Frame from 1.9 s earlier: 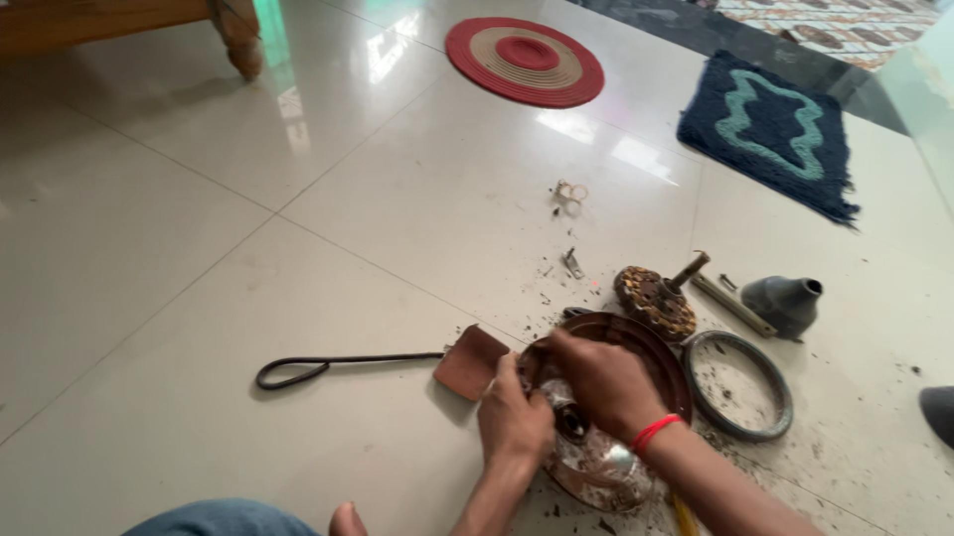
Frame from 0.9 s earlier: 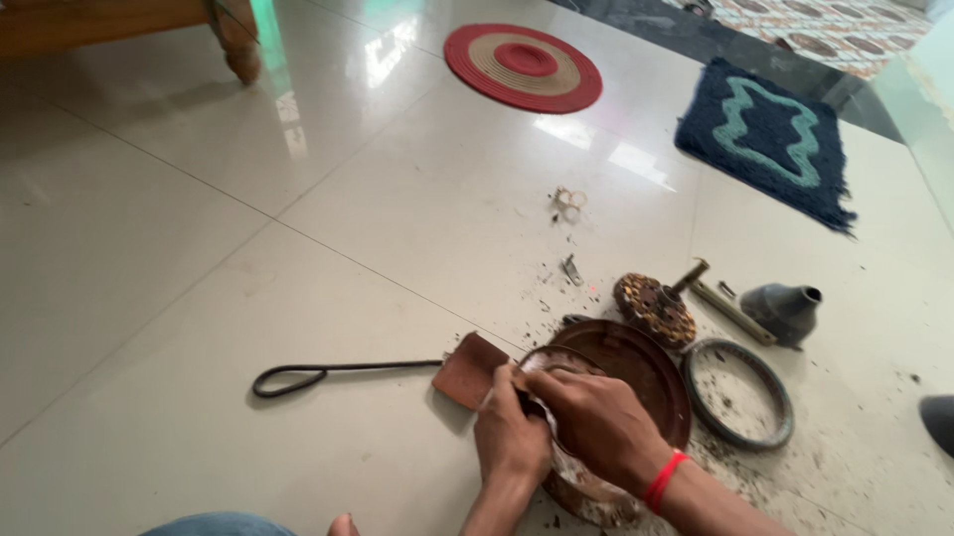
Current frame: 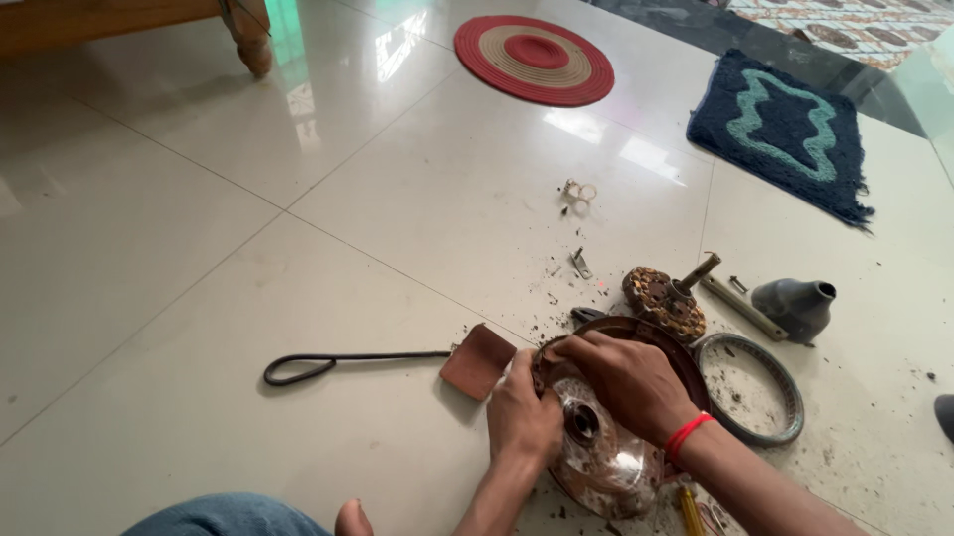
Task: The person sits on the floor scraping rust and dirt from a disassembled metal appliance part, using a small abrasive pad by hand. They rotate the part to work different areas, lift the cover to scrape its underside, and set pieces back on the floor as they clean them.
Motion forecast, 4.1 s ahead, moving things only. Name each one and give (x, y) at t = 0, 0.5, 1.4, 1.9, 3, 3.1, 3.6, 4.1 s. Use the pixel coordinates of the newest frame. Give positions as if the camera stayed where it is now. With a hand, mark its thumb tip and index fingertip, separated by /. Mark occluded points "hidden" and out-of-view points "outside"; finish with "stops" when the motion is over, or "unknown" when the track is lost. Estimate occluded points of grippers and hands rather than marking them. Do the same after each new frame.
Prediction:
small folded brown sandpaper piece: (553, 354) (557, 360) (540, 373) (544, 369) (537, 376) (546, 370) (536, 377) (537, 374)
left hand: (543, 397)/(537, 369) (550, 392)/(541, 365) (542, 396)/(534, 367) (546, 394)/(534, 363) (544, 389)/(531, 366) (546, 386)/(524, 352) (541, 404)/(529, 366) (542, 394)/(528, 367)

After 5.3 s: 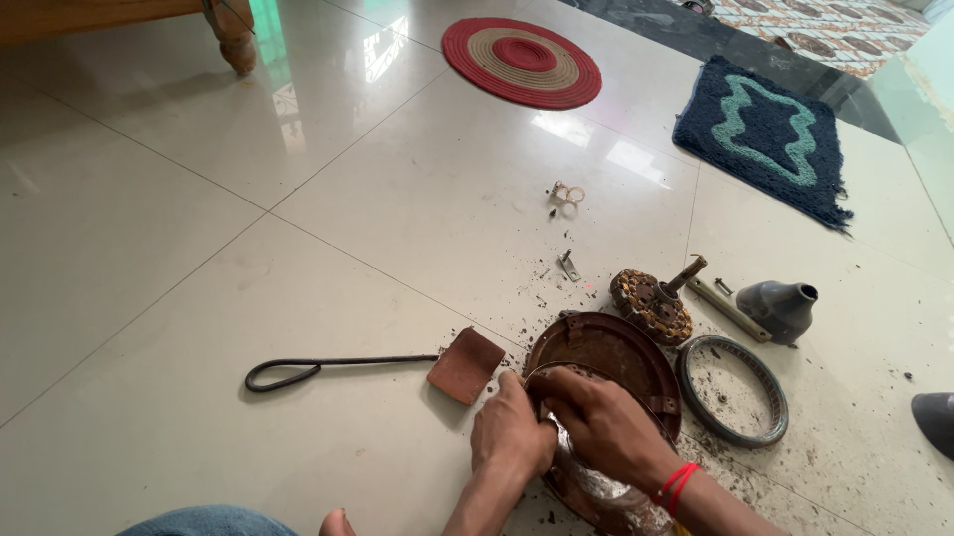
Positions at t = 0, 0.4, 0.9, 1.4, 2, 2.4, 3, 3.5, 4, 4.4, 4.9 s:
small folded brown sandpaper piece: (538, 390) (555, 378) (535, 385) (530, 393) (547, 376) (547, 375) (531, 393) (532, 392) (535, 390) (536, 407) (538, 408)
left hand: (536, 433)/(515, 397) (536, 425)/(517, 397) (535, 429)/(516, 396) (538, 412)/(515, 390) (538, 408)/(518, 389) (533, 416)/(520, 389) (523, 424)/(516, 393) (523, 422)/(520, 394) (530, 424)/(520, 398) stops
right hand: (552, 398)/(538, 385) (558, 396)/(551, 395) (560, 395)/(560, 397) (552, 391)/(543, 385) (555, 387)/(539, 374) (553, 389)/(533, 371) (556, 393)/(544, 384) (557, 396)/(540, 384) (559, 393)/(545, 388) (548, 401)/(532, 399) (553, 406)/(533, 401)

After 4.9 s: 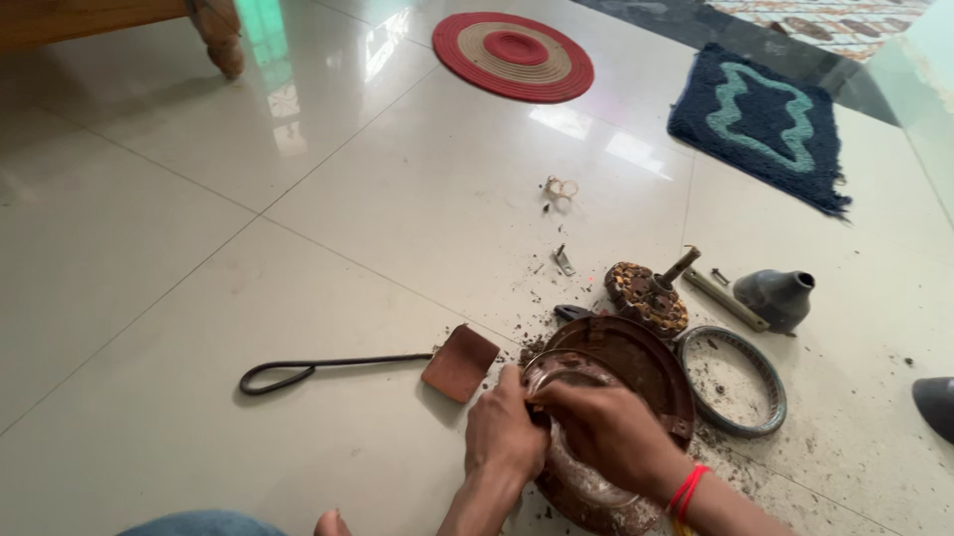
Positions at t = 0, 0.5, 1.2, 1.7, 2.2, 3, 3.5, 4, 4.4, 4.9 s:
shiny rusty metal fan motor cover: (586, 442) (587, 440) (583, 439) (592, 438) (591, 438) (589, 441) (589, 440) (587, 437) (579, 429) (580, 419)
small folded brown sandpaper piece: (537, 404) (536, 387) (533, 381) (553, 367) (566, 346) (545, 367) (552, 362) (563, 348) (548, 371) (595, 356)
left hand: (531, 422)/(520, 393) (524, 419)/(519, 393) (535, 399)/(520, 386) (537, 408)/(522, 390) (532, 405)/(523, 389) (543, 402)/(523, 392) (532, 406)/(518, 385) (527, 394)/(520, 377) (533, 386)/(512, 378) (526, 389)/(496, 333)
right hand: (551, 401)/(531, 396) (555, 383)/(539, 382) (547, 380)/(536, 359) (562, 374)/(560, 376) (570, 366)/(560, 366) (550, 365)/(562, 368) (553, 368)/(544, 357) (564, 364)/(553, 359) (555, 379)/(544, 360) (615, 370)/(601, 351)

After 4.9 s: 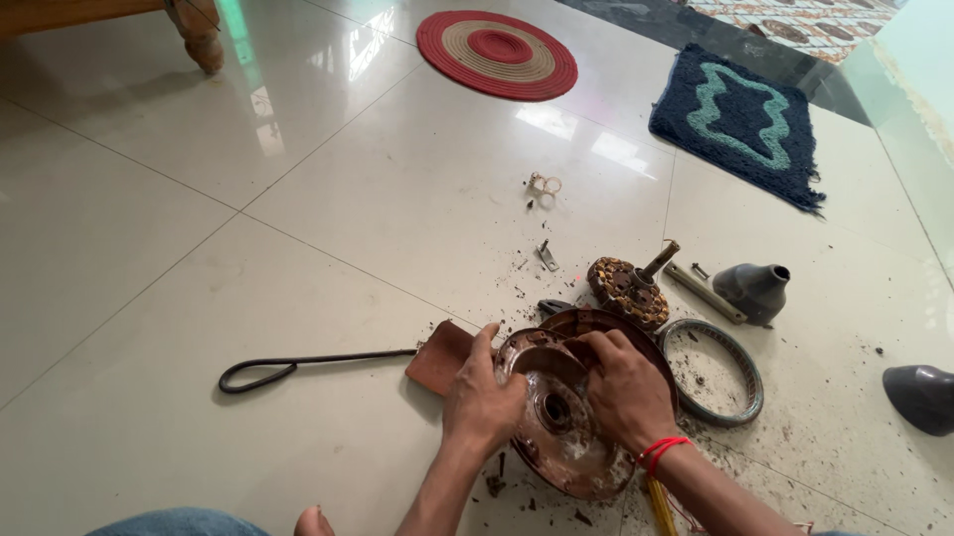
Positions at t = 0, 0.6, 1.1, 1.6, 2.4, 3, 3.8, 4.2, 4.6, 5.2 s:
shiny rusty metal fan motor cover: (565, 414) (605, 437) (589, 437) (585, 431) (586, 428) (585, 429) (578, 432) stops
small folded brown sandpaper piece: (580, 351) (540, 387) (551, 363) (554, 344) (565, 342) (566, 343) (549, 358) (554, 346) (537, 360) (539, 356)
left hand: (511, 384)/(482, 330) (547, 427)/(506, 429) (541, 398)/(518, 413) (537, 393)/(518, 403) (540, 397)/(517, 404) (539, 394)/(518, 407) (534, 394)/(520, 409) (538, 397)/(519, 409) (539, 382)/(520, 402) (540, 380)/(523, 401)
right hand: (600, 365)/(586, 347) (542, 394)/(536, 378) (556, 365)/(556, 367) (550, 352)/(547, 355) (557, 354)/(554, 353) (569, 350)/(568, 352) (543, 358)/(547, 357) (562, 354)/(559, 356) (541, 353)/(535, 348) (543, 350)/(543, 348)

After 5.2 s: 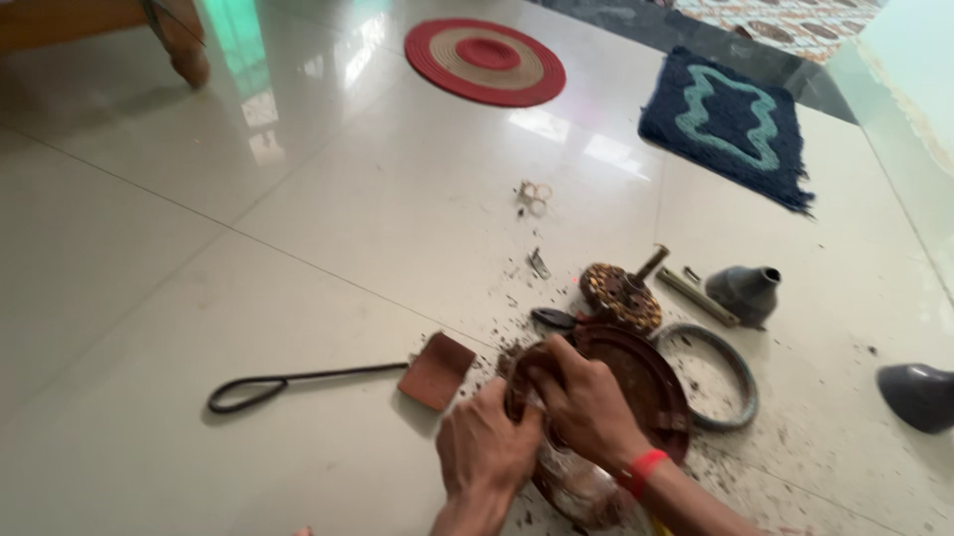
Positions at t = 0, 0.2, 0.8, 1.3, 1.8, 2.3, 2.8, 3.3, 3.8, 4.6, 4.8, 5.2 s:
small folded brown sandpaper piece: (534, 363) (536, 362) (554, 358) (552, 358) (546, 364) (550, 363) (530, 373) (552, 363) (548, 375) (548, 377) (567, 360) (552, 370)
left hand: (535, 388)/(518, 409) (536, 400)/(516, 413) (532, 404)/(519, 418) (528, 409)/(515, 422) (532, 404)/(515, 419) (546, 387)/(520, 411) (534, 396)/(518, 414) (532, 402)/(517, 421) (532, 405)/(522, 395) (534, 404)/(521, 400) (535, 404)/(525, 402) (535, 404)/(521, 386)
right hand: (537, 357)/(537, 356) (544, 359)/(547, 357) (556, 358)/(561, 358) (551, 364)/(562, 359) (546, 371)/(548, 368) (547, 364)/(545, 374) (536, 362)/(532, 359) (556, 370)/(551, 377) (546, 385)/(545, 376) (556, 381)/(545, 370) (556, 375)/(548, 373) (543, 371)/(536, 365)

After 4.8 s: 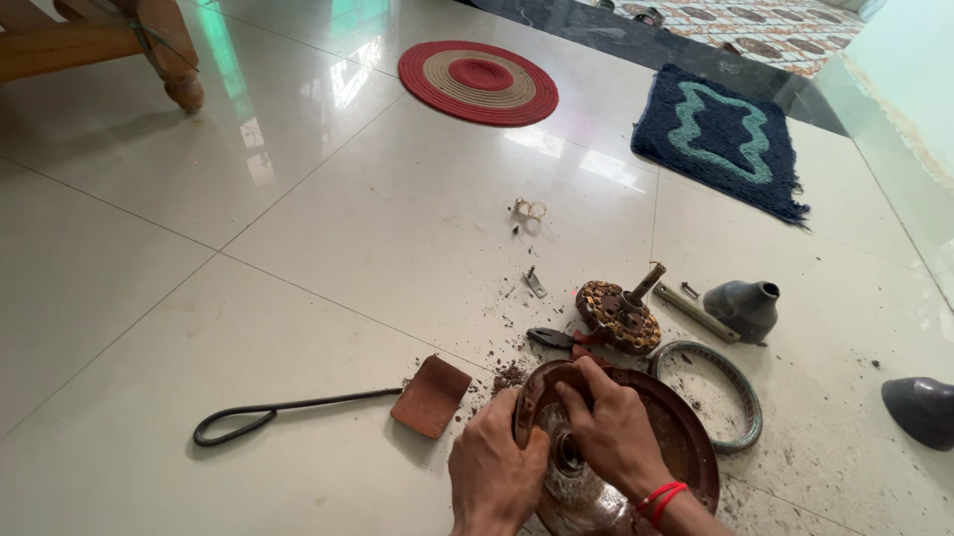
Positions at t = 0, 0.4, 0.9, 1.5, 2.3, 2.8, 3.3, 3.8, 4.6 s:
shiny rusty metal fan motor cover: (575, 454) (572, 456) (573, 459) (576, 458) (573, 463) (572, 464) (572, 466) (569, 465) (589, 481)
small folded brown sandpaper piece: (566, 380) (552, 391) (548, 392) (568, 378) (546, 398) (545, 402) (549, 395) (540, 392) (550, 421)
left hand: (535, 426)/(525, 424) (534, 426)/(520, 407) (532, 423)/(524, 421) (532, 425)/(522, 397) (529, 428)/(524, 424) (532, 426)/(526, 418) (532, 428)/(522, 432) (537, 425)/(517, 437) (547, 465)/(521, 434)
right hand: (556, 395)/(547, 393) (542, 391)/(535, 386) (545, 404)/(540, 394) (561, 388)/(552, 386) (552, 407)/(540, 398) (548, 401)/(539, 391) (548, 387)/(544, 379) (539, 387)/(544, 385) (542, 435)/(537, 426)

